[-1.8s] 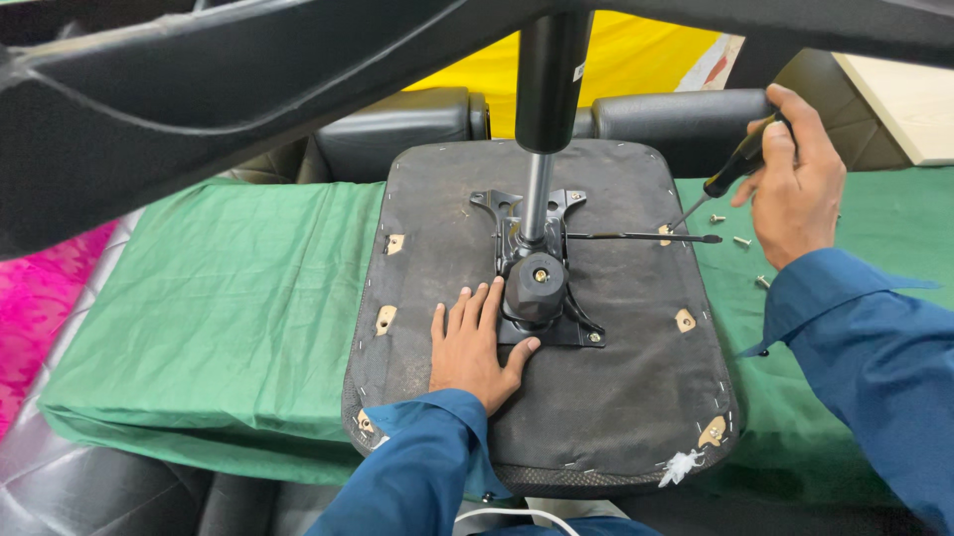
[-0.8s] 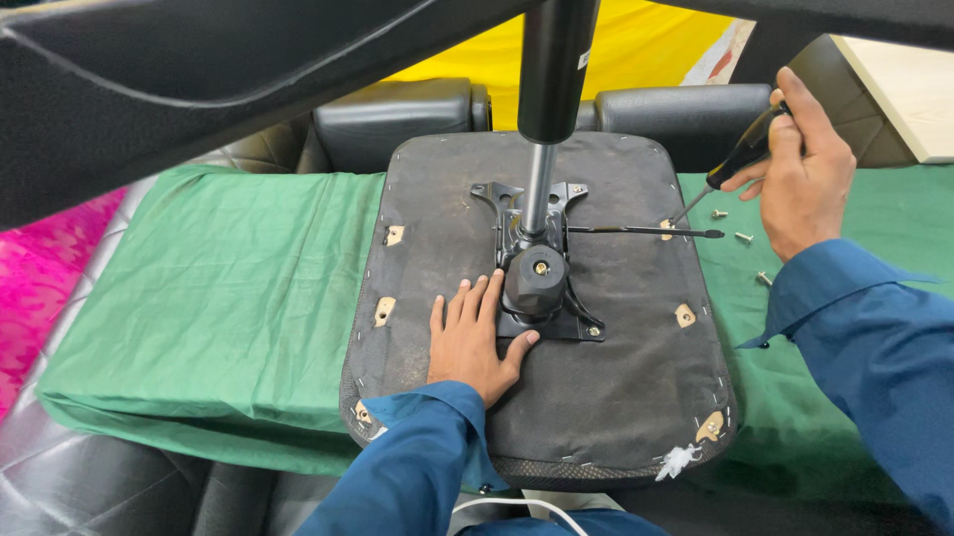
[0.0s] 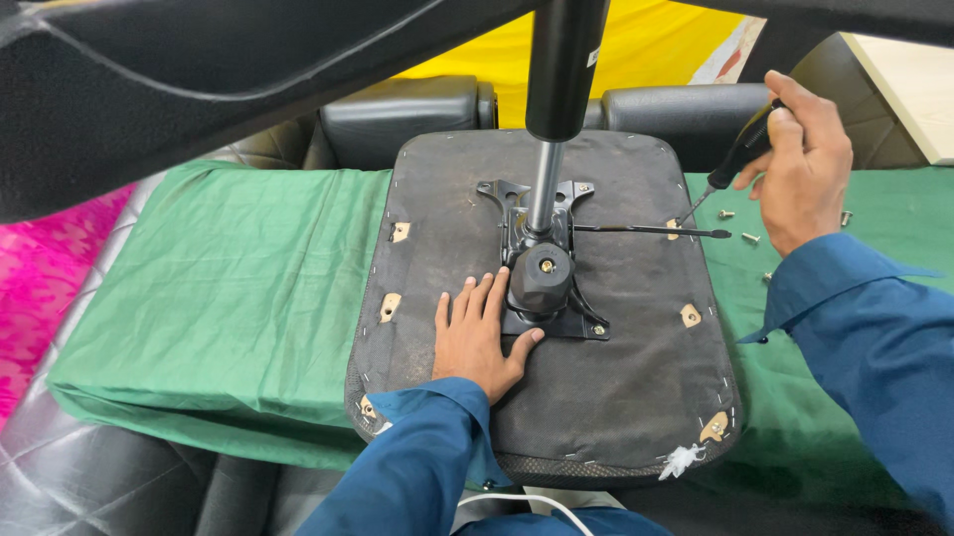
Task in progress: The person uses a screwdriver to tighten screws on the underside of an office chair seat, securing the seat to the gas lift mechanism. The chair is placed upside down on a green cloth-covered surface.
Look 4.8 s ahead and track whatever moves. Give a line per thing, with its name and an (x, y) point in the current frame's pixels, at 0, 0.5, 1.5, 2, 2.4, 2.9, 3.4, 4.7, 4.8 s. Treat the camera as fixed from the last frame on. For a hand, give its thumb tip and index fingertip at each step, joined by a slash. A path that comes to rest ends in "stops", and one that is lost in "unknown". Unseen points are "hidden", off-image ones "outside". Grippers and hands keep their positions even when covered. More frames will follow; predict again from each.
right hand: (774, 119)/(765, 92) (765, 116)/(762, 93) (758, 115)/(751, 92) (761, 113)/(763, 85) (747, 115)/(755, 96) (751, 123)/(757, 102) (751, 126)/(763, 104) (771, 124)/(761, 92) (767, 129)/(763, 92)

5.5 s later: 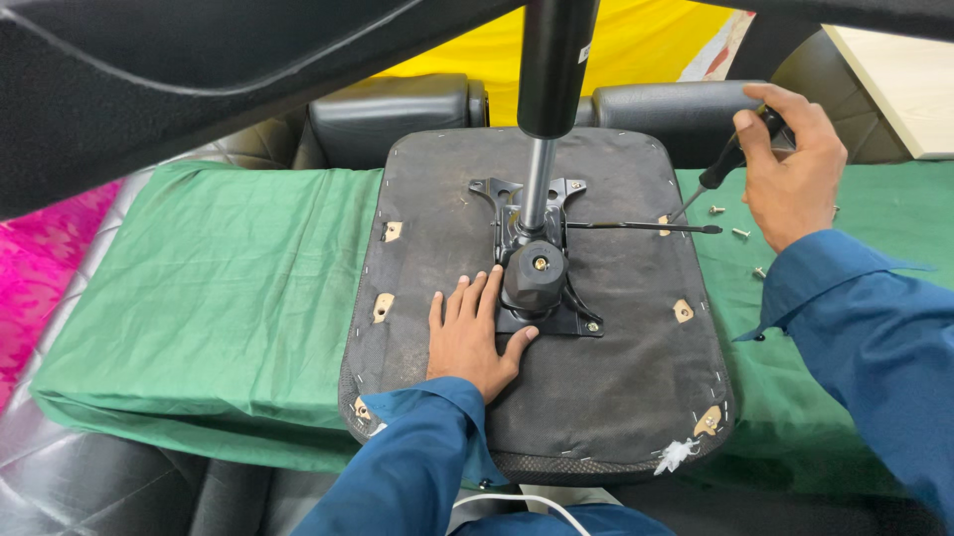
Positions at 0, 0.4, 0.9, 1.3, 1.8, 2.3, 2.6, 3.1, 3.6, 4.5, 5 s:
right hand: (743, 119)/(749, 93) (758, 117)/(756, 79) (756, 124)/(753, 81) (742, 117)/(745, 86) (746, 125)/(754, 88) (735, 118)/(744, 89) (733, 132)/(745, 94) (718, 133)/(729, 94) (732, 130)/(748, 100) (736, 146)/(748, 103) (742, 136)/(751, 95)

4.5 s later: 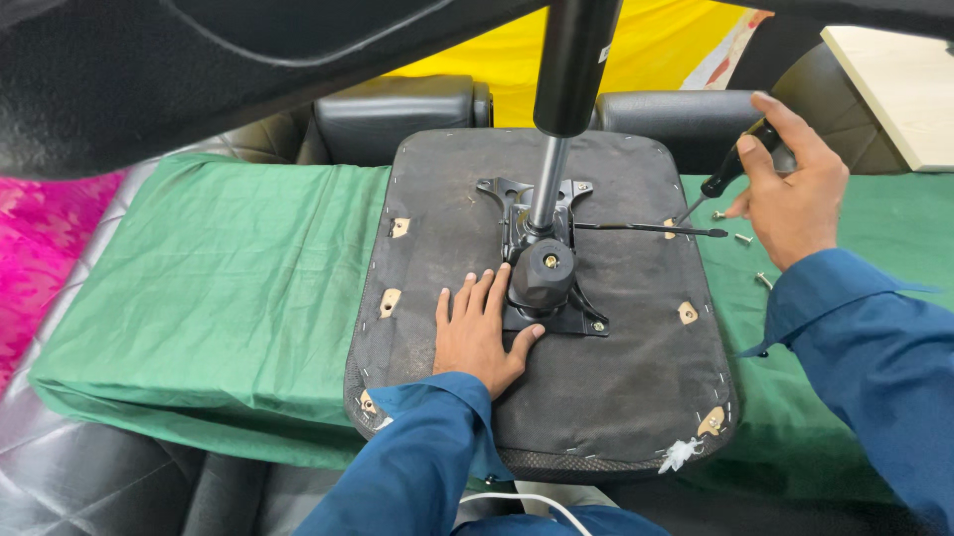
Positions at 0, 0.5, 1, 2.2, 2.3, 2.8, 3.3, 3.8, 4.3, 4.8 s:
right hand: (745, 147)/(758, 105) (752, 137)/(762, 97) (741, 131)/(755, 95) (749, 129)/(750, 89) (754, 131)/(753, 85) (734, 129)/(747, 86) (750, 134)/(780, 97) (733, 146)/(768, 134) (745, 138)/(758, 105) (747, 141)/(767, 122)

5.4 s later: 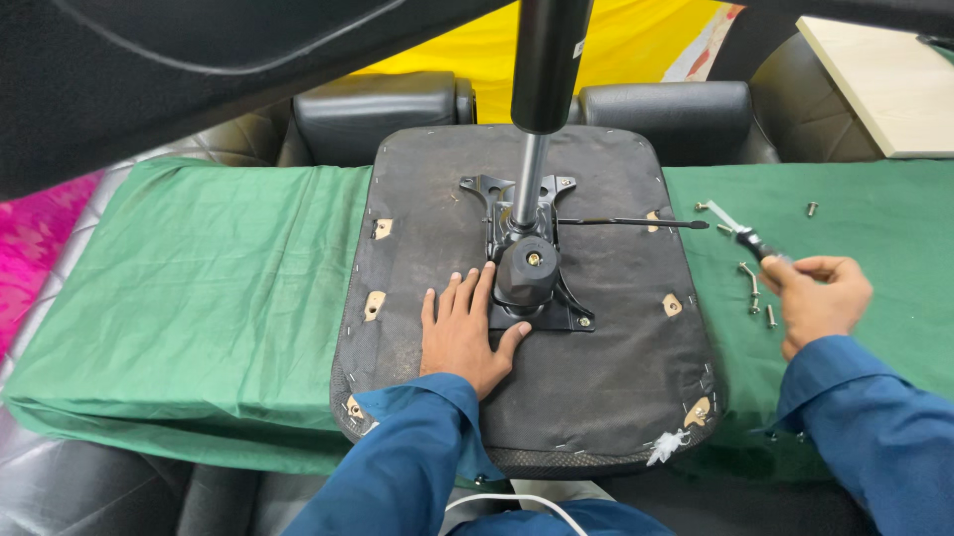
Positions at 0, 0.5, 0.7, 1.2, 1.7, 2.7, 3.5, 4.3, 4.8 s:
black-handled screwdriver: (753, 243) (715, 280) (715, 280) (715, 280) (715, 280) (715, 280) (715, 280) (814, 207) (795, 208)
small silver screw: (754, 284) (754, 284) (754, 284) (754, 284) (761, 278) (681, 305) hidden (681, 301) (681, 301)
right hand: (770, 260)/(798, 261) (754, 293)/(766, 298) (769, 294)/(783, 288) (758, 288)/(772, 288) (759, 287)/(771, 291) (691, 299)/(692, 282) (684, 291)/(707, 287) (885, 210)/(863, 225) (852, 168)/(876, 145)

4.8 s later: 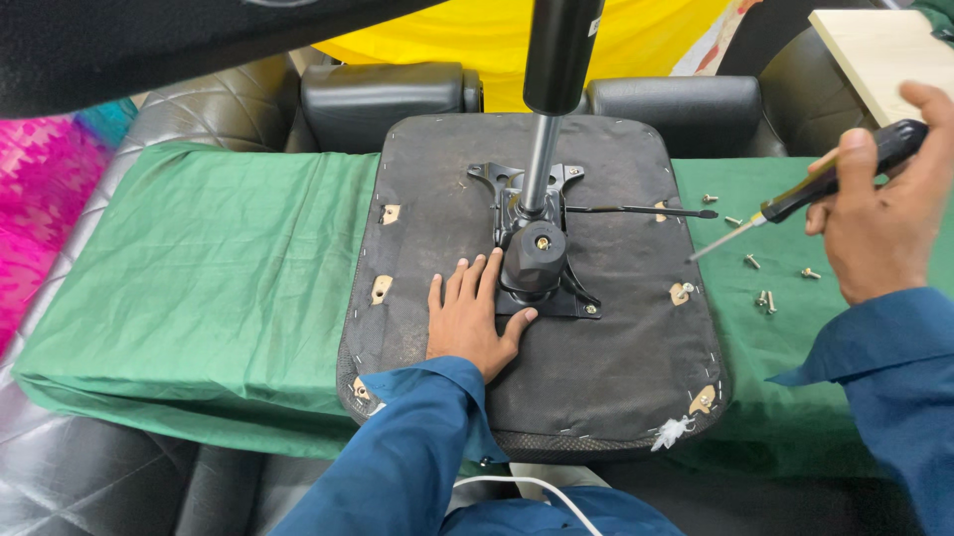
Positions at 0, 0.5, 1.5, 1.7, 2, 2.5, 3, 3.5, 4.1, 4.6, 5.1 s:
black-handled screwdriver: (805, 194) (777, 219) (756, 225) (760, 222) (769, 215) (764, 212) (771, 212) (773, 211) (781, 213) (762, 218) (761, 223)
right hand: (861, 158)/(885, 135) (808, 169)/(842, 145) (779, 195)/(786, 146) (766, 184)/(785, 143) (785, 200)/(810, 145) (769, 195)/(790, 157) (763, 191)/(776, 154) (787, 183)/(788, 152) (801, 192)/(799, 147) (790, 190)/(804, 138) (789, 210)/(817, 138)

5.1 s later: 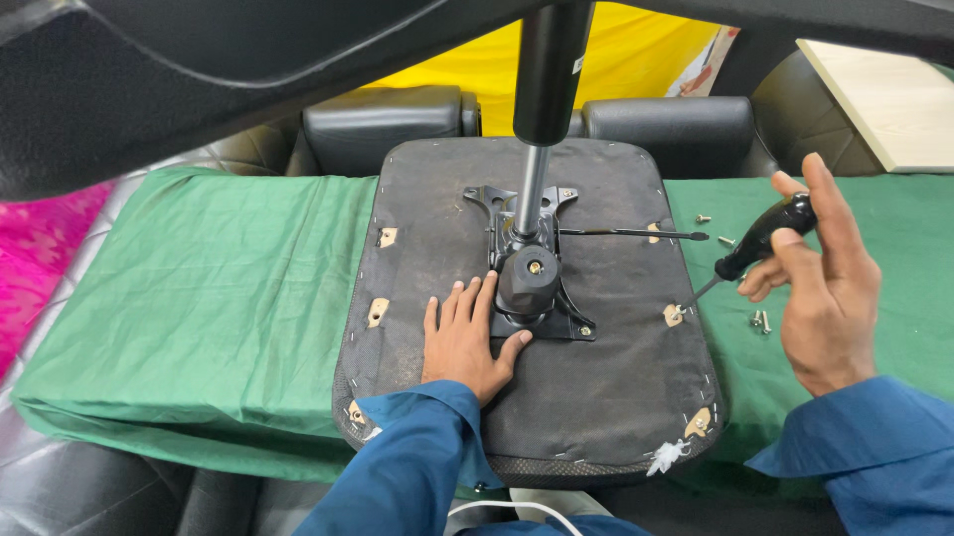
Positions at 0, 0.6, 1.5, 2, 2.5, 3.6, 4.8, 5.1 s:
right hand: (777, 234)/(802, 164) (785, 228)/(798, 173) (791, 234)/(810, 174) (777, 231)/(798, 173) (776, 218)/(788, 170) (780, 217)/(787, 178) (769, 205)/(770, 170) (750, 212)/(764, 172)

